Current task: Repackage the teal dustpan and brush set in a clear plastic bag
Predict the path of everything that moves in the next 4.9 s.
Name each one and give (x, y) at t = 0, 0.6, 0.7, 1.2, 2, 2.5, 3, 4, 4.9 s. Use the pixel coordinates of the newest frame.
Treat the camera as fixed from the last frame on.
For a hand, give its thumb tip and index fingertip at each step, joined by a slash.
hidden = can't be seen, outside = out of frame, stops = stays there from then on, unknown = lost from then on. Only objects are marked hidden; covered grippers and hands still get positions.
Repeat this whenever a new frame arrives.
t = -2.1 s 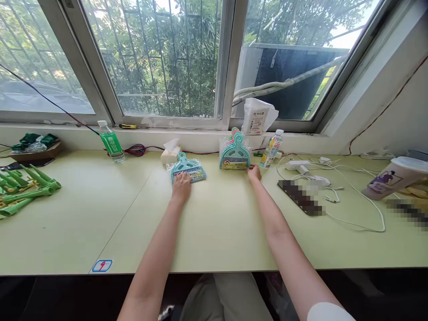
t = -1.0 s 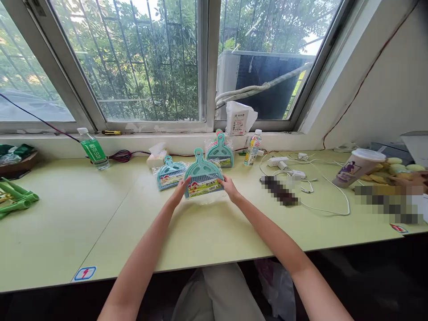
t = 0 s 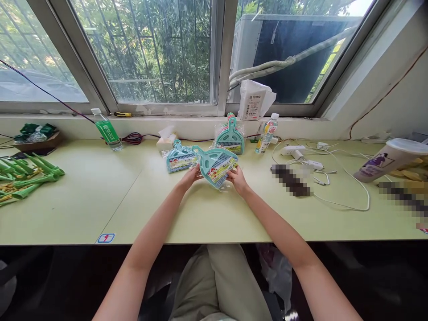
teal dustpan: (217, 167) (210, 175) (211, 176) (223, 164) (222, 176) (223, 185) (218, 177) (239, 189) (228, 180)
small teal hand brush: (215, 165) (210, 174) (210, 174) (221, 162) (221, 175) (222, 183) (256, 167) (239, 188) (227, 177)
colorful paper label card: (223, 171) (220, 177) (220, 176) (231, 166) (290, 173) stops
clear plastic bag: (217, 169) (206, 175) (203, 176) (176, 160) (171, 168) stops
left hand: (200, 162)/(205, 167) (198, 164)/(197, 161) (198, 164)/(196, 167) (163, 157)/(150, 151) (212, 168)/(214, 170) (217, 170)/(220, 171) (206, 166)/(209, 167) (225, 186)/(225, 184) (215, 170)/(208, 159)
right hand: (225, 170)/(230, 166) (224, 174)/(224, 166) (224, 174)/(223, 167) (233, 166)/(236, 160) (276, 156)/(267, 155) (219, 175)/(223, 175) (251, 159)/(251, 163) (230, 181)/(231, 179) (226, 170)/(227, 171)

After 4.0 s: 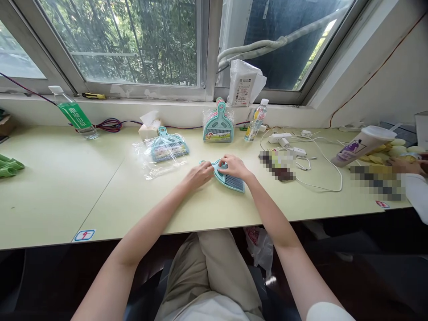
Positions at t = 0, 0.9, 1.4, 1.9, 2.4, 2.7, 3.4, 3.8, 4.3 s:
teal dustpan: (228, 177) (217, 169) (216, 170) (213, 169) (207, 166) (204, 163) (204, 164) (204, 164) (204, 159)
small teal hand brush: (228, 177) (216, 167) (214, 169) (212, 168) (206, 165) (204, 161) (202, 158) (203, 160) (202, 155)
colorful paper label card: (274, 160) (274, 160) (274, 160) (274, 160) (274, 160) (277, 155) (206, 166) (206, 171) (207, 166)
left hand: (214, 175)/(214, 173) (204, 160)/(196, 148) (206, 169)/(206, 161) (203, 167)/(204, 159) (201, 167)/(200, 161) (198, 164)/(196, 157) (200, 161)/(199, 157) (203, 170)/(201, 158) (201, 166)/(196, 152)
right hand: (219, 170)/(220, 168) (215, 159)/(215, 160) unknown

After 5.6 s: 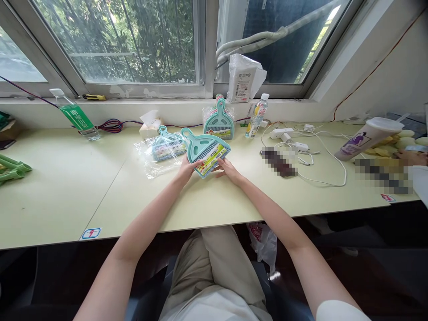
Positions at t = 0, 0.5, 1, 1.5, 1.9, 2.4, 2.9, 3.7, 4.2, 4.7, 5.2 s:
teal dustpan: (207, 153) (211, 154) (211, 154) (209, 160) (206, 164) (211, 156) (213, 151) (207, 164) (212, 156) (210, 157) (208, 157)
small teal hand brush: (204, 151) (209, 151) (209, 151) (207, 157) (204, 161) (210, 153) (211, 148) (204, 161) (209, 154) (207, 154) (206, 155)
clear plastic bag: (156, 157) (156, 157) (157, 157) (165, 149) (185, 149) (202, 144) (194, 124) (168, 130) (182, 136) (192, 139) (198, 147)
left hand: (204, 161)/(197, 148) (201, 154)/(201, 152) (178, 160)/(177, 154) (178, 151)/(179, 140) (190, 155)/(194, 147) (200, 157)/(206, 148) (179, 142)/(166, 137) (164, 141)/(166, 135) (170, 142)/(172, 136) (178, 144)/(177, 136) (191, 151)/(187, 142)

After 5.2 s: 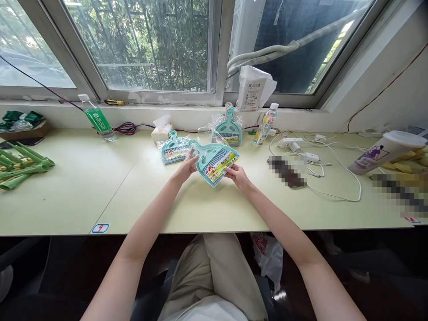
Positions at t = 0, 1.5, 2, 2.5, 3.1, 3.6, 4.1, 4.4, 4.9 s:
teal dustpan: (215, 162) (218, 155) (207, 167) (221, 154) (223, 153) (220, 154) (211, 154) (213, 158) (221, 161)
small teal hand brush: (213, 160) (216, 152) (205, 164) (219, 151) (221, 150) (219, 150) (209, 151) (212, 155) (219, 158)
colorful paper label card: (221, 168) (223, 164) (215, 172) (225, 162) (226, 163) (223, 164) (212, 161) (215, 163) (222, 169)
clear plastic bag: (206, 152) (211, 151) (206, 164) (220, 153) (223, 154) (220, 158) (212, 157) (213, 159) (221, 161)
left hand: (199, 155)/(196, 146) (180, 150)/(198, 146) (200, 158)/(213, 159) (198, 155)/(220, 159) (218, 166)/(217, 160) (215, 165)/(212, 158) (201, 162)/(203, 157) (205, 165)/(207, 161) (214, 170)/(215, 167)
right hand: (225, 167)/(224, 165) (227, 165)/(227, 162) (220, 172)/(217, 168) (229, 163)/(230, 161) (229, 163)/(230, 162) (229, 161)/(228, 163) (234, 162)/(231, 161) (235, 161)/(232, 161) (237, 160)/(238, 155)

